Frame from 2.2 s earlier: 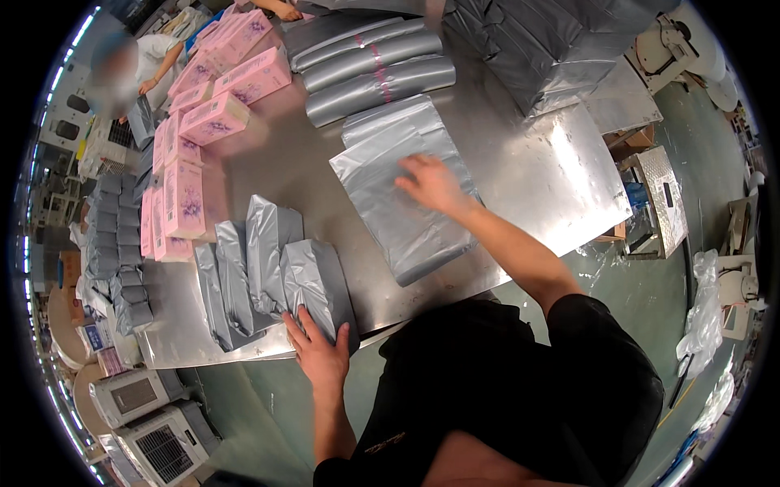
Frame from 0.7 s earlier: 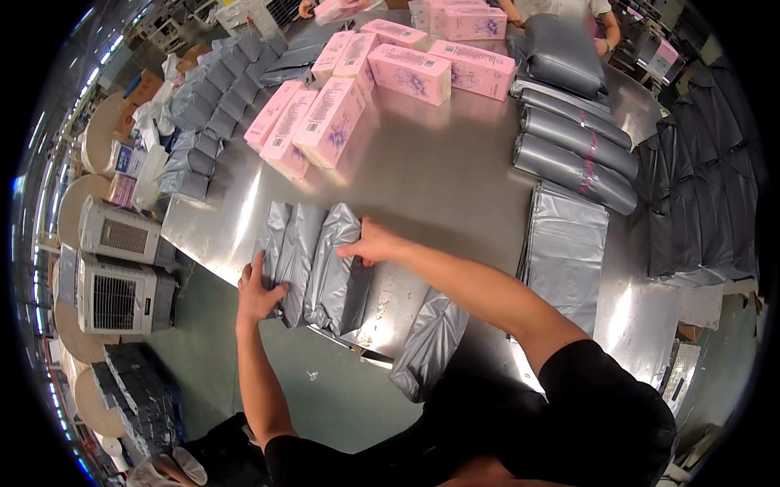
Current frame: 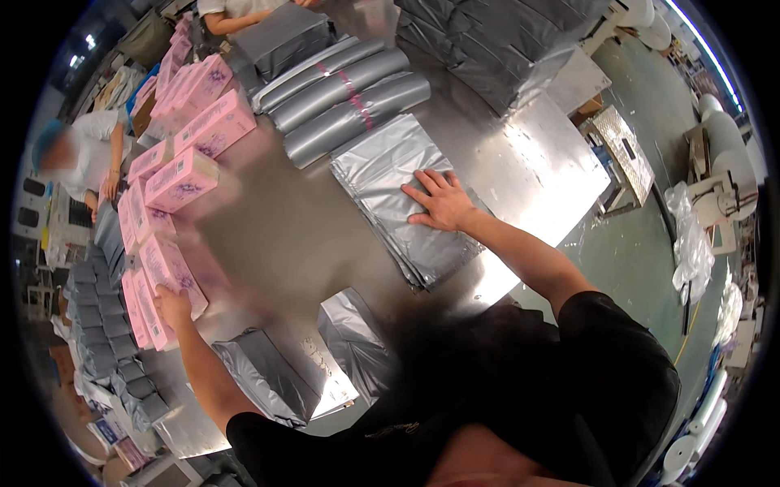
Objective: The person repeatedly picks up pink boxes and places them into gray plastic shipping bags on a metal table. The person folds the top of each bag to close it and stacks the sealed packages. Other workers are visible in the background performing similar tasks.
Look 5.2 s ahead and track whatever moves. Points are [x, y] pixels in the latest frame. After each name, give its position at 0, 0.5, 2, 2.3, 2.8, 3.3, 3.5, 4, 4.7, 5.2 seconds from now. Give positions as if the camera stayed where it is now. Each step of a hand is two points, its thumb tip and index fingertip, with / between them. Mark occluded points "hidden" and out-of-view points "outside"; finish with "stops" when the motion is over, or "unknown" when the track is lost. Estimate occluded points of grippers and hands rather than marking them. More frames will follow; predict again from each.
pink box: [173, 276] [431, 220] [478, 304] [465, 279] hidden hidden hidden hidden hidden hidden
gray plastic shipping bag: [402, 195] hidden [446, 242] [433, 221] [405, 203] [408, 204] [408, 205] [407, 200] [407, 208] [307, 316]
left hand: [177, 290]/[161, 292] [444, 284]/[399, 266] [449, 324]/[445, 320] [432, 295]/[431, 294] [422, 282]/[419, 285] [416, 287]/[415, 283] [401, 299]/[393, 287] [424, 285]/[425, 275] [408, 256]/[404, 258] [341, 376]/[344, 350]
right hand: [413, 220]/[407, 186] [493, 218]/[453, 199] [503, 283]/[502, 273] [498, 265]/[497, 258] [440, 249]/[429, 246] [456, 297]/[453, 294] [571, 288]/[567, 287] [484, 225]/[478, 224] [451, 188]/[446, 188] [321, 357]/[286, 302]

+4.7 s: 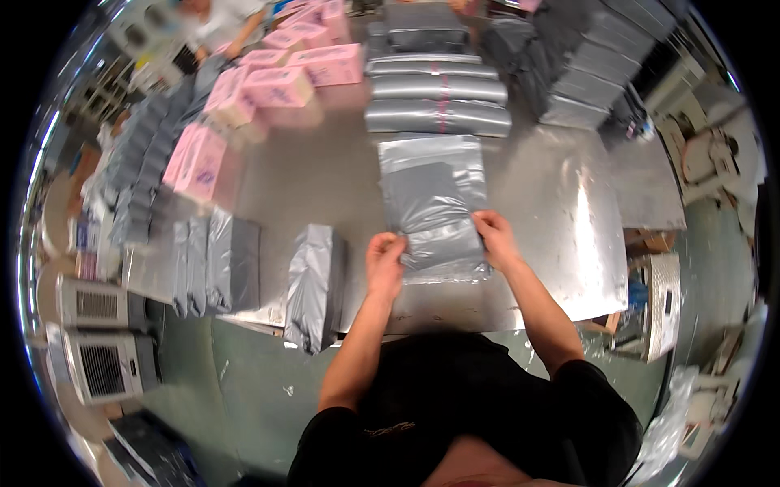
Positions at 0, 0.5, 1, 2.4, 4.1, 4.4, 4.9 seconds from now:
pink box: [202, 164] [202, 164] [202, 164] [545, 255] [443, 338] hidden hidden
gray plastic shipping bag: [431, 209] [290, 230] [269, 255] [248, 259] stops
gray plastic shipping bag: hidden [423, 176] [423, 176] [443, 200] [440, 263] [444, 211] [444, 207]
left hand: [403, 240]/[398, 240] [286, 292]/[303, 275] [270, 314]/[289, 307] [431, 233]/[431, 206] [411, 332]/[408, 315] [405, 286]/[405, 282] [402, 287]/[407, 282]
right hand: [475, 214]/[472, 213] [276, 242]/[285, 196] [214, 189]/[202, 174] [589, 275]/[589, 269] [480, 332]/[481, 320] [476, 295]/[478, 289] [417, 293]/[414, 286]

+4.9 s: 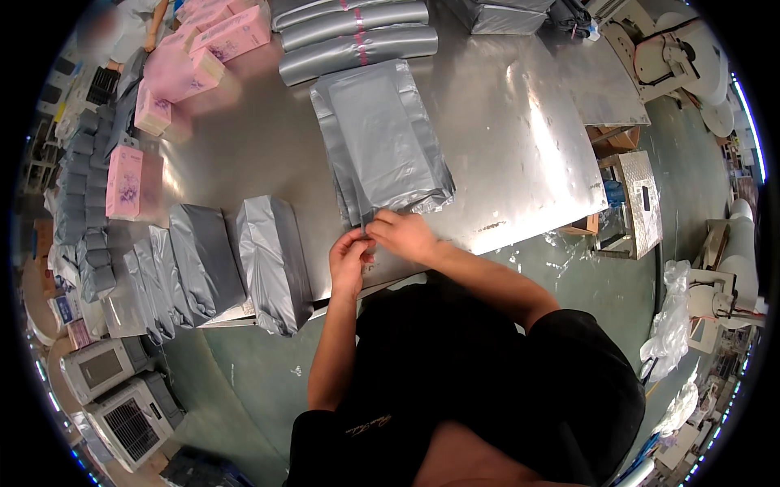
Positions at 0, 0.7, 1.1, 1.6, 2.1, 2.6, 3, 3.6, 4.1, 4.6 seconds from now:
gray sealed package: [273, 263] [273, 263] [273, 263] [273, 263] [273, 263] [228, 273] [197, 284] stops
pink box: [124, 183] [124, 183] [124, 183] [124, 183] [124, 183] [124, 183] [124, 183] [122, 202] [237, 138] [299, 166]
gray plastic shipping bag: [380, 140] [381, 148] [381, 140] [380, 140] [341, 219] [260, 245] [254, 266] [231, 276] stops
left hand: [361, 237]/[365, 231] [351, 227]/[356, 232] [359, 227]/[373, 210] [338, 196]/[345, 197] [352, 291]/[360, 296] [283, 337]/[247, 299] [193, 291]/[197, 266] [113, 215]/[103, 219] [203, 191]/[199, 174] [276, 212]/[273, 197]
right hand: [378, 239]/[373, 233] [443, 280]/[441, 277] [462, 194]/[443, 189] [430, 161]/[432, 171] [367, 255]/[365, 222] [281, 283]/[291, 235] [271, 311]/[292, 275] [266, 290]/[270, 269] [384, 198]/[381, 169] [394, 220]/[389, 204]

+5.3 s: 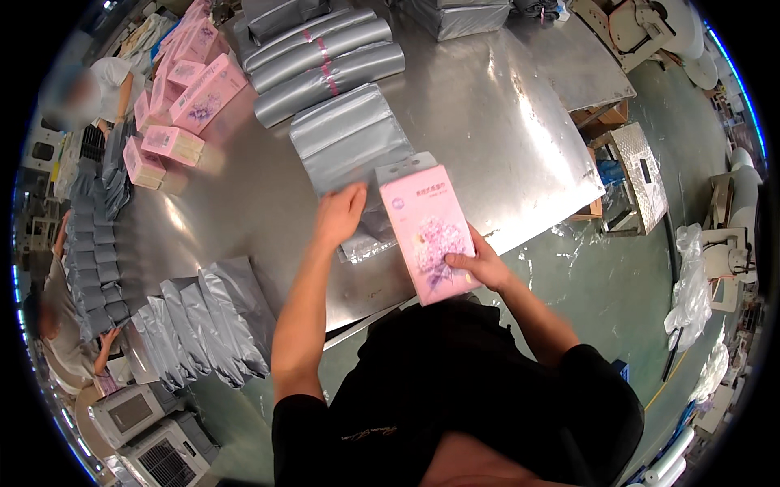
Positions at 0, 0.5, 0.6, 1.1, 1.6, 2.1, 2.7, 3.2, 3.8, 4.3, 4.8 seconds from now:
pink box: [429, 234] [409, 268] [408, 271] [408, 271] hidden hidden hidden hidden hidden hidden hidden
gray plastic shipping bag: [353, 164] [364, 160] [364, 158] [365, 166] [367, 176] [365, 164] [366, 176] [363, 168] [350, 203] [264, 286] [257, 287]
left hand: [364, 206]/[362, 191] [352, 238]/[350, 231] [350, 230]/[349, 226] [356, 245]/[349, 240] [361, 265]/[356, 259] [357, 257]/[359, 256] [338, 263]/[341, 254] [321, 226]/[331, 233] [325, 242]/[313, 233] [314, 322]/[279, 296] [298, 327]/[267, 302]
right hand: [449, 256]/[452, 219] [433, 296]/[436, 251] [440, 272]/[440, 242] [423, 213]/[421, 205] [437, 248]/[436, 239] [376, 258]/[373, 253] [472, 222]/[448, 210] [424, 180]/[424, 189] [388, 228]/[385, 206] [231, 173]/[229, 162] [191, 145]/[193, 121]

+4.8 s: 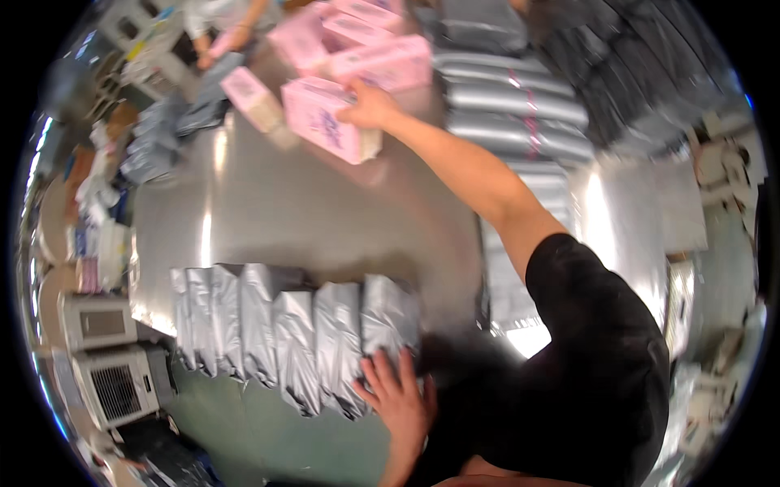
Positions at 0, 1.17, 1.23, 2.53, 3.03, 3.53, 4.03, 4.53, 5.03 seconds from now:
pink box: [329, 119] [535, 354] [535, 354] hidden hidden hidden hidden hidden hidden
pink box: [384, 65] [384, 65] [384, 65] [384, 65] [384, 65] [384, 65] [384, 65] [384, 65] [406, 97]
gray plastic shipping bag: [390, 326] [363, 323] stops
gray plastic shipping bag: [518, 256] [535, 227] [536, 235] [525, 237] [532, 250] [534, 245] [488, 298] [405, 312] [385, 318]
left hand: [423, 381]/[404, 351] [493, 301]/[493, 297] [493, 306]/[494, 303] [490, 320]/[489, 317] [485, 323]/[495, 312] [489, 305]/[492, 303] [480, 353]/[446, 312] [438, 379]/[415, 360] [410, 370]/[390, 361]
right hand: [344, 117]/[352, 89] [558, 295]/[560, 288] [561, 301]/[564, 296] [506, 325]/[505, 319] [595, 380]/[592, 369] [575, 289]/[570, 290] [522, 333]/[509, 298] [425, 214]/[408, 199] [401, 107]/[377, 82]

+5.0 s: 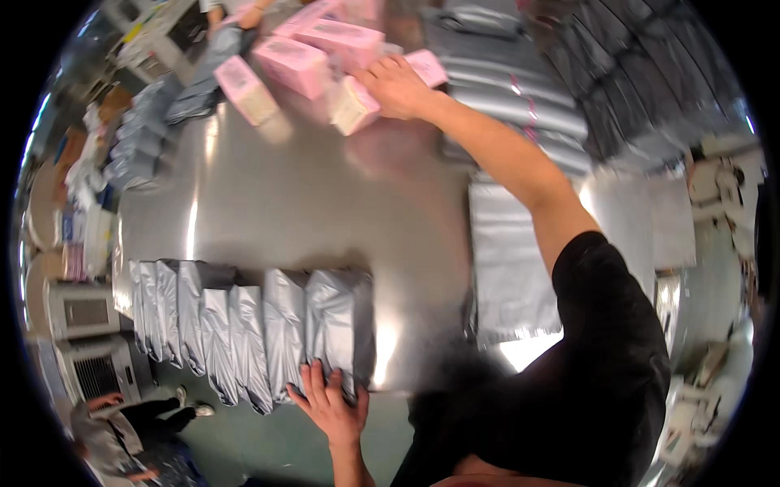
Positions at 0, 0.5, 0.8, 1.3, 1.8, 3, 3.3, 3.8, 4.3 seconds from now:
pink box: [388, 91] [526, 335] [518, 345] [501, 376] [501, 376] hidden hidden hidden hidden
gray plastic shipping bag: [514, 262] [514, 262] [514, 262] [534, 254] [525, 282] [522, 274] [526, 278] [517, 272] [351, 342]
left hand: [359, 388]/[336, 375] [488, 357]/[489, 334] [487, 338]/[489, 328] [480, 309]/[478, 306] [476, 337]/[476, 324] [461, 340]/[464, 341] [459, 347]/[476, 339] [455, 310]/[458, 308] [333, 403]/[310, 333]
right hand: [381, 101]/[356, 72] [545, 388]/[560, 363] [537, 378]/[549, 347] [556, 351]/[561, 337] [539, 332]/[545, 328] [474, 363]/[480, 361] [575, 403]/[569, 390] [554, 301]/[547, 303] [428, 372]/[404, 348]

